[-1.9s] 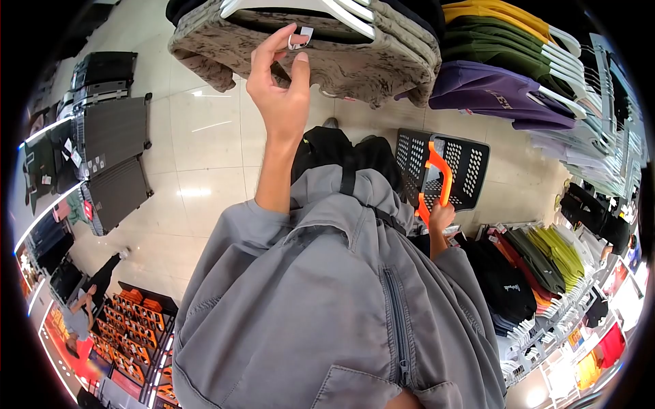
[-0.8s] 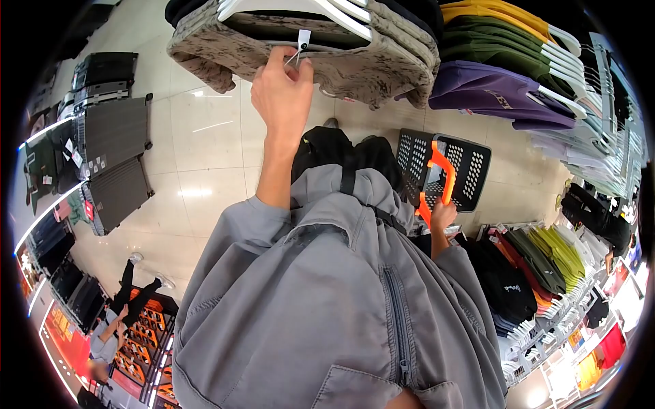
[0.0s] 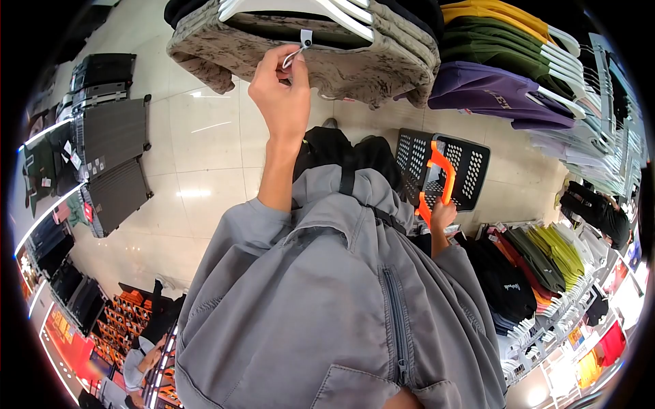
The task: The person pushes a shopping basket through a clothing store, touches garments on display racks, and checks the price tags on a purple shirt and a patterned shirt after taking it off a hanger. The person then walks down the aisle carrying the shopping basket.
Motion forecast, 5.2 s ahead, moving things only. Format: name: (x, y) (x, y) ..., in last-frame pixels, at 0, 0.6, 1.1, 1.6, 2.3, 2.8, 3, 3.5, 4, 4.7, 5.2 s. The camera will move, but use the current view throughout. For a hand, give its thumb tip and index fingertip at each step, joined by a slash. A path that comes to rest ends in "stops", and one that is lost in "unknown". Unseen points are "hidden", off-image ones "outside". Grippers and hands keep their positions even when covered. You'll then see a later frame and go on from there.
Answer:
brown patterned shirt on a white hanger: (322, 70) (322, 63) (319, 54) (313, 52) (295, 62) (322, 90) (314, 98) (340, 131) (341, 128) (337, 106) (349, 109)
black shopping basket with orange handle: (444, 173) (445, 171) (446, 170) (445, 169) (428, 181) stops
left hand: (301, 56)/(299, 51) (306, 45)/(303, 34) (273, 23)/(264, 1) (265, 8)/outside (260, 6)/outside (262, 44)/(240, 23) (243, 57)/(212, 45) (243, 80)/(219, 72) (243, 80)/(212, 76) (282, 79)/(261, 65) (275, 75)/(257, 58)
right hand: (439, 198)/(443, 203) (440, 198)/(443, 201) (440, 198)/(443, 203) (440, 198)/(444, 201) (447, 188)/(467, 187) (418, 131)/(435, 109) (424, 129)/(429, 124) (417, 183)/(420, 166) (415, 179)/(425, 163) (430, 141)/(439, 136) (444, 145)/(448, 142)

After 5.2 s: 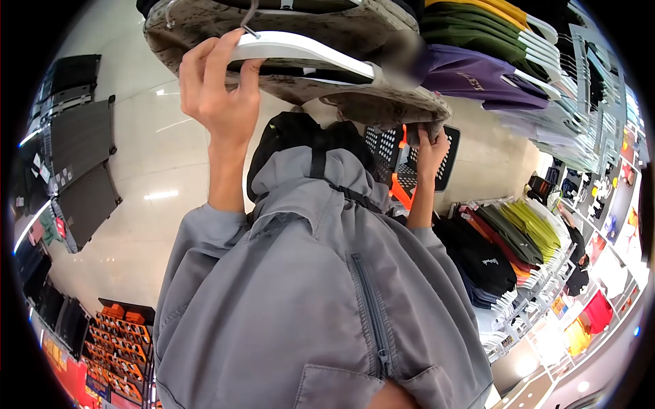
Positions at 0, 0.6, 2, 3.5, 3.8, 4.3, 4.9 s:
brown patterned shirt on a white hanger: (327, 90) (343, 84) (347, 90) (334, 75) (316, 66) (312, 58) (310, 61)
left hand: (256, 52)/(241, 32) (251, 31)/(236, 7) (268, 31)/outside (240, 8)/outside (189, 62)/(182, 51) (203, 71)/(183, 75) (196, 83)/(202, 82)
right hand: (422, 125)/(424, 121) (463, 124)/(458, 121) (458, 130)/(453, 126) (453, 125)/(448, 118) (452, 122)/(446, 119) (454, 114)/(448, 113) (453, 114)/(448, 110)

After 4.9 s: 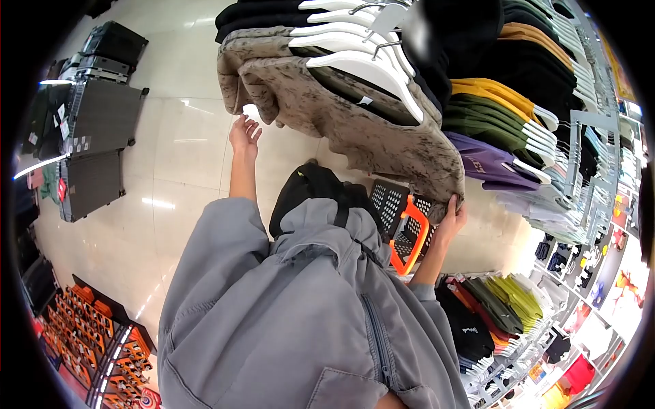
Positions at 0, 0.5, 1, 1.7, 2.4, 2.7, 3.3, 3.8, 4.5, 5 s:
brown patterned shirt on a white hanger: (343, 125) (338, 118) (329, 111) (329, 111) (327, 109) (320, 104) (347, 132) (365, 151) (330, 124) (354, 128)
left hand: (242, 116)/(247, 117) (255, 131)/(260, 129) (290, 158)/(293, 159) (277, 185)/(278, 187) (375, 156)/(361, 150) (372, 154)/(363, 153) (371, 186)/(369, 190) (391, 209)/(389, 209) (377, 192)/(373, 188) (390, 233)/(402, 221)
right hand: (456, 195)/(452, 191) (438, 191)/(439, 190) (388, 224)/(385, 223) (385, 227)/(381, 225) (373, 262)/(370, 258) (375, 259)/(372, 257) (365, 209)/(362, 209) (346, 192)/(349, 183) (382, 210)/(374, 205) (413, 216)/(401, 209)

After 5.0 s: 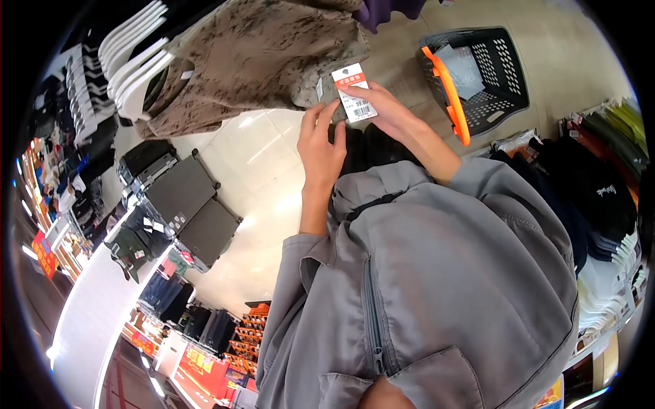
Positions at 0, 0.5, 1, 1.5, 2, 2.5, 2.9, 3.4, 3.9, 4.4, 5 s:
brown patterned shirt on a white hanger: (256, 66) (252, 66) (247, 68) (254, 65) (250, 65) (250, 61) (249, 65) (242, 64) (245, 65) (245, 68) (246, 72)
left hand: (339, 123)/(335, 103) (349, 131)/(345, 114) (338, 125)/(337, 116) (317, 111)/(319, 103) (336, 102)/(342, 104) (335, 102)/(320, 84) (360, 124)/(323, 88) (290, 100)/(290, 86) (324, 92)/(326, 83) (314, 112)/(316, 106) (342, 127)/(320, 107)
right hand: (342, 86)/(339, 88) (362, 93)/(350, 96) (353, 120)/(337, 111) (364, 117)/(373, 109) (360, 120)/(369, 111) (379, 96)/(373, 99) (377, 95)/(371, 99) (359, 104)/(361, 110) (360, 111)/(353, 99) (366, 104)/(354, 89) (362, 113)/(355, 89)

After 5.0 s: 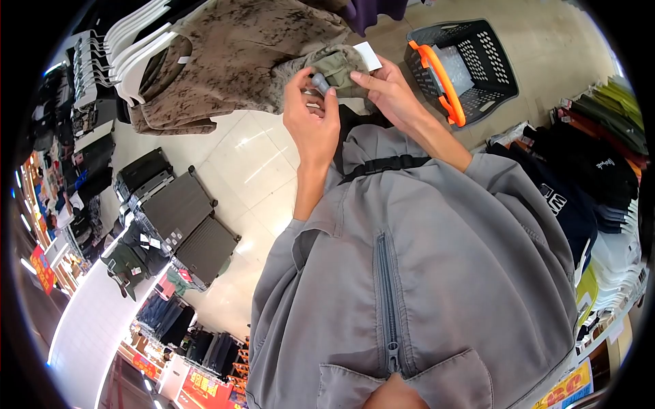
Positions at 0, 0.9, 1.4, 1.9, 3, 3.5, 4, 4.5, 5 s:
left hand: (334, 89)/(312, 71) (307, 85)/(291, 72) (308, 86)/(298, 75) (315, 90)/(308, 82) (305, 85)/(320, 99) (309, 88)/(324, 102) (323, 91)/(323, 92) (326, 90)/(322, 90) (328, 87)/(326, 93)
right hand: (353, 72)/(345, 54) (361, 66)/(351, 56) (361, 62)/(352, 47) (357, 69)/(347, 54) (353, 66)/(343, 66) (353, 73)/(342, 66) (346, 87)/(337, 64) (345, 87)/(342, 65) (348, 78)/(346, 60)

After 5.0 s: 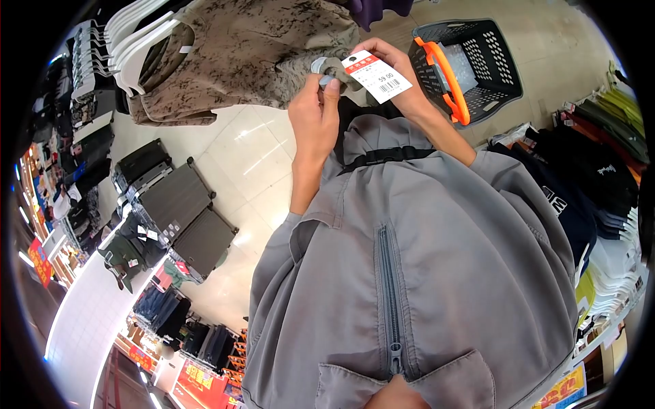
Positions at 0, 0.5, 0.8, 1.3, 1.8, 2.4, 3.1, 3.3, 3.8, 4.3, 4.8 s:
brown patterned shirt on a white hanger: (244, 54) (242, 55) (242, 56) (242, 56) (241, 57) (253, 33) (249, 31) (249, 33) (232, 37) (238, 38) (251, 41)
left hand: (334, 80)/(332, 86) (333, 81)/(324, 93) (342, 82)/(329, 89) (345, 88)/(329, 91) (339, 87)/(329, 93) (326, 87)/(334, 101) (345, 88)/(334, 95) (343, 83)/(329, 92) (314, 86)/(302, 94) (286, 85)/(279, 95) (278, 92)/(274, 93)
right hand: (355, 72)/(353, 54) (352, 75)/(347, 56) (358, 76)/(349, 62) (356, 71)/(350, 62) (361, 74)/(352, 65) (364, 79)/(361, 72) (366, 66)/(361, 62) (365, 63)/(360, 58) (342, 60)/(341, 55) (361, 76)/(377, 63) (438, 100)/(461, 86)

